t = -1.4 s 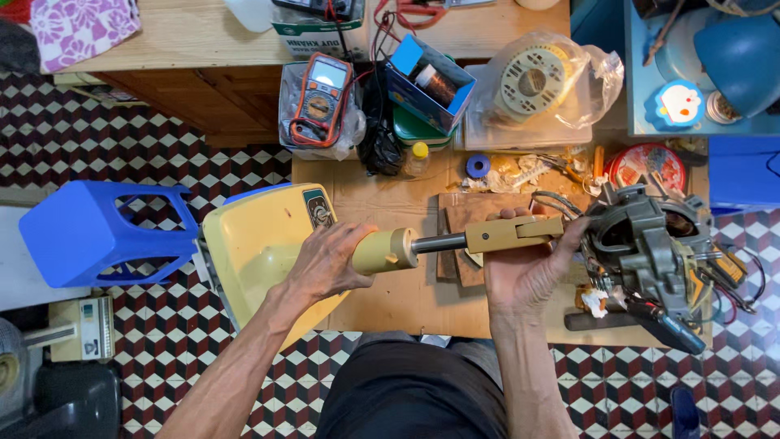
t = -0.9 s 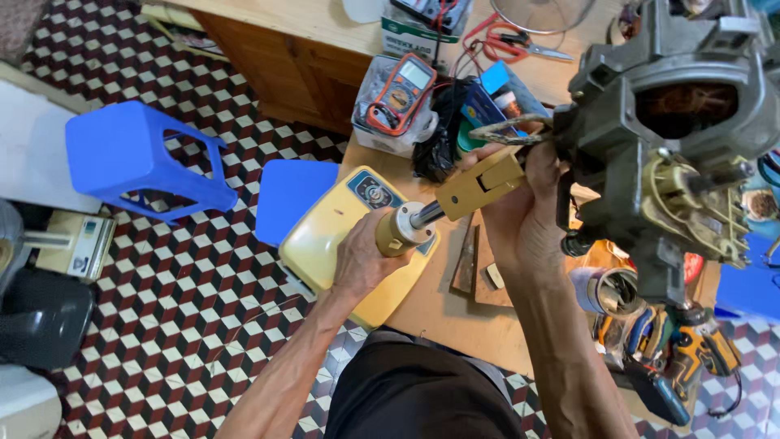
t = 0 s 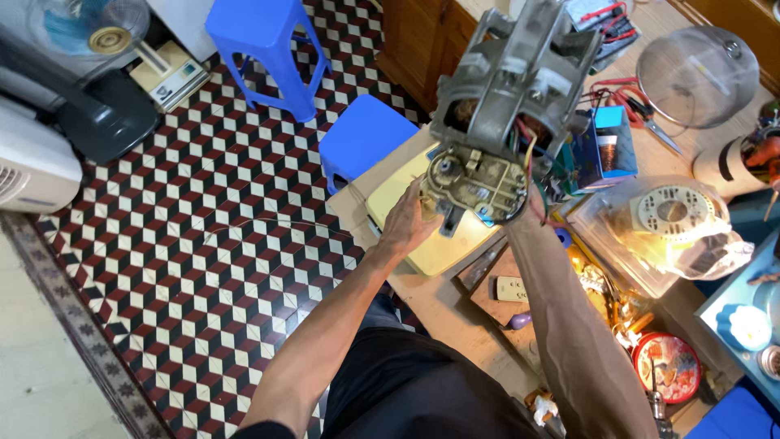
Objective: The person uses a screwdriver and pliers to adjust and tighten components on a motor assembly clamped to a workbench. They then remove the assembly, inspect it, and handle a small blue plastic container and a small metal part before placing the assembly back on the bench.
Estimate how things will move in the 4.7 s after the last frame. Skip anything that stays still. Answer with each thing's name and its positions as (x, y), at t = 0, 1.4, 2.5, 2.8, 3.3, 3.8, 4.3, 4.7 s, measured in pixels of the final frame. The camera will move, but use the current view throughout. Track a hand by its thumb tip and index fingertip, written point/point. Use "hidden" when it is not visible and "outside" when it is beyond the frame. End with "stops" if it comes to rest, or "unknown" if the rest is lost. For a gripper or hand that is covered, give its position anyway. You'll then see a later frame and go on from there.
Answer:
yellow fan stand with exposed motor: (506, 110) (497, 97) (473, 133) (468, 136) (469, 132) (463, 137) stops
left hand: (437, 218)/(423, 178) (424, 196)/(425, 207) (432, 208)/(419, 180) (408, 185)/(422, 205) (417, 192)/(429, 197) (414, 197)/(425, 200) (416, 202)/(424, 187) (409, 209)/(418, 187)
right hand: (490, 155)/(482, 142) (488, 143)/(480, 126) (466, 156)/(467, 138) (459, 157)/(462, 137) (464, 163)/(467, 141) (460, 155)/(464, 132) (460, 165)/(466, 138) (460, 160)/(468, 132)

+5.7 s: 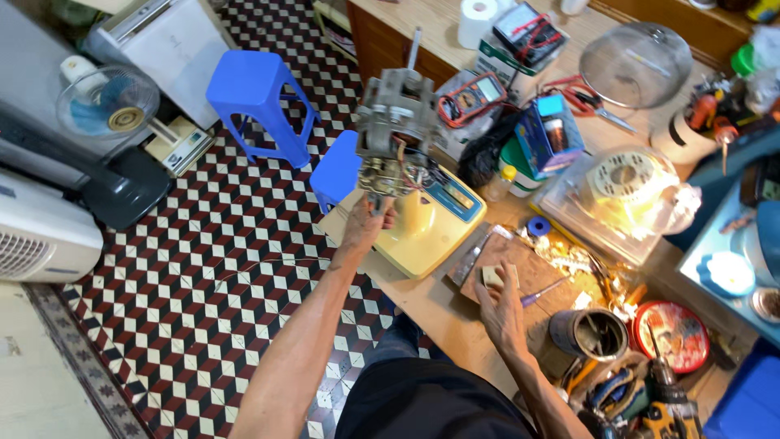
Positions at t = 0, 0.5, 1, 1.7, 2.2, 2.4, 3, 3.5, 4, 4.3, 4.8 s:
yellow fan stand with exposed motor: (395, 128) (381, 126) (381, 126) (342, 179) (337, 219) (342, 225) (343, 225) (355, 203) (385, 150) (387, 129) (398, 127)
left hand: (390, 200)/(388, 201) (390, 239)/(383, 229) (415, 240)/(412, 214) (380, 256)/(373, 245) (382, 248)/(383, 234) (385, 248)/(386, 234) (389, 242)/(389, 228) (393, 235)/(392, 220) (357, 223)/(354, 209) (357, 216)/(326, 189) (395, 212)/(332, 161)
right hand: (476, 283)/(504, 257) (480, 330)/(503, 308) (471, 334)/(489, 311) (429, 261)/(433, 249) (415, 240)/(417, 227) (415, 237)/(415, 223) (410, 245)/(415, 231) (419, 245)/(421, 222) (467, 155)/(467, 139) (418, 35)/(423, 39) (424, 41)/(432, 49)

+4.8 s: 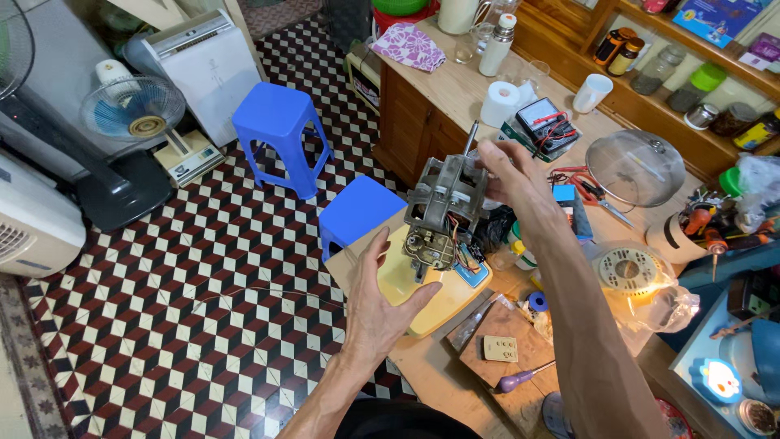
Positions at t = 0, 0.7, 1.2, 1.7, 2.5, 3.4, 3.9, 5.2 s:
yellow fan stand with exposed motor: (445, 207) (462, 217) (482, 216) (497, 201) (481, 211) (507, 213) (521, 212) (512, 222)
left hand: (435, 289)/(382, 229) (445, 200)/(452, 176) (469, 193)/(467, 203) (489, 176)/(471, 200) (476, 174)/(487, 200) (464, 253)/(448, 234) (473, 261)/(465, 237) (460, 270)/(459, 249)
right hand: (489, 145)/(487, 145) (501, 179)/(499, 197) (523, 173)/(515, 197) (537, 161)/(522, 182) (538, 207)/(516, 212) (547, 177)/(534, 194) (548, 167)/(546, 196) (529, 318)/(505, 323)

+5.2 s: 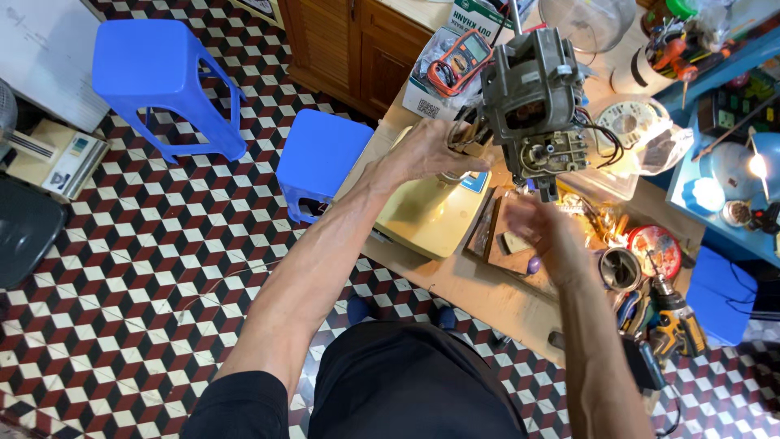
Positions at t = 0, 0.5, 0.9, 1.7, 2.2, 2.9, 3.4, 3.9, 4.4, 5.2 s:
yellow fan stand with exposed motor: (534, 98) (508, 118) (497, 113) (500, 96) (503, 98) (490, 124) (455, 126) (477, 128) (451, 97) (477, 96)
left hand: (483, 170)/(468, 148) (464, 171)/(471, 148) (472, 179)/(456, 160) (487, 161)/(445, 151) (482, 169)/(448, 159) (450, 182)/(456, 158) (413, 150)/(415, 140) (443, 188)/(438, 158) (436, 168)/(427, 144) (467, 204)/(452, 180)
right hand: (549, 193)/(519, 205) (478, 254)/(461, 260) (443, 258)/(429, 266) (436, 265)/(425, 272) (442, 278)/(434, 281) (446, 278)/(437, 280) (461, 292)/(449, 295) (463, 275)/(452, 277) (500, 221)/(474, 223) (527, 157)/(503, 145)

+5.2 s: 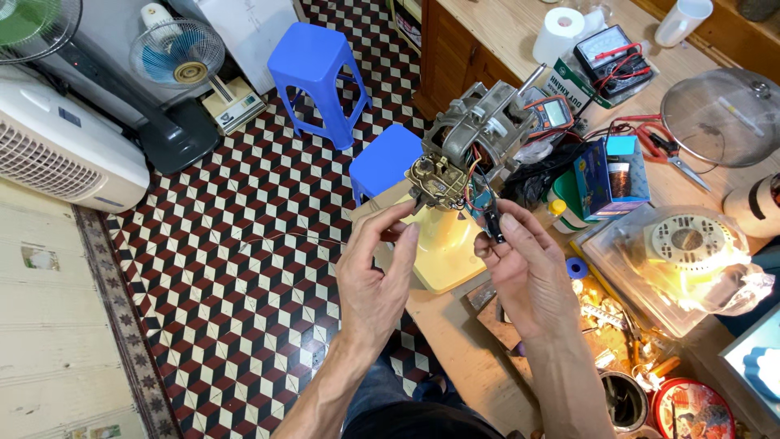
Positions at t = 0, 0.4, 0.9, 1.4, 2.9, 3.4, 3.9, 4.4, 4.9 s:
small blue container with cartoon lid: (771, 372) (771, 372) (771, 372) (771, 372) (771, 372) (771, 372) (771, 372) outside (738, 400)
left hand: (412, 233)/(408, 206) (430, 225)/(425, 206) (438, 251)/(441, 244) (440, 260)/(446, 254) (515, 321)/(532, 338) (512, 338)/(513, 326) (480, 332)/(474, 318) (449, 337)/(446, 327) (499, 352)/(496, 301)
right hand: (510, 221)/(498, 204) (500, 223)/(487, 208) (520, 235)/(507, 220) (525, 258)/(516, 242) (608, 429)/(595, 406) outside (696, 426)/(760, 438) (736, 388)/outside (683, 396)/(751, 414)

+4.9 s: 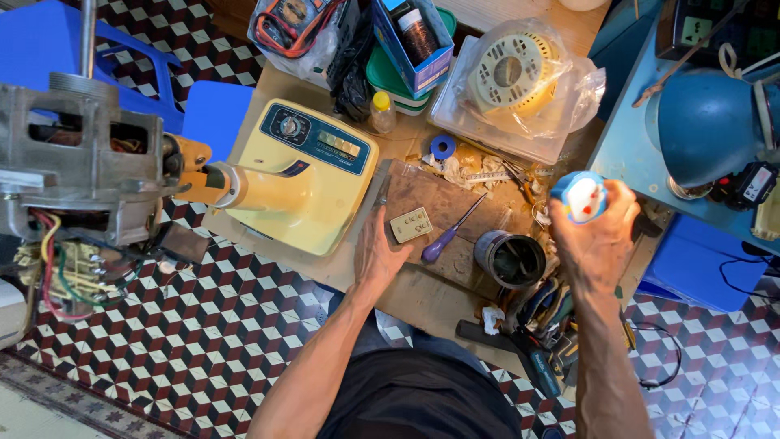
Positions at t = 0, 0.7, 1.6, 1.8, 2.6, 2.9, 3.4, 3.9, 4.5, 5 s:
small blue container with cartoon lid: (580, 198) (499, 289) (440, 223) (437, 220) hidden hidden (460, 246) stops
small beige rectangular cover plate: (411, 224) (458, 245) (330, 46) (370, 199) (140, 116) (132, 95) outside outside outside outside
purple-handled screwdriver: (448, 233) (475, 268) (469, 266) stops
left hand: (409, 249)/(381, 206) (450, 264)/(443, 233) (365, 74)/(335, 77) (376, 219)/(353, 207) (200, 138)/(175, 126) (208, 121)/(185, 105) (244, 28)/(228, 10) outside (268, 220)/(278, 218) (314, 317)/(326, 308)
right hand: (557, 203)/(612, 186) (473, 306)/(521, 286) (431, 259)/(461, 222) (420, 257)/(432, 222) (224, 276)/(231, 251) (234, 246)/(253, 224) (260, 191)/(283, 183) (288, 235)/(304, 235) (240, 250)/(261, 250) (296, 339)/(312, 327)

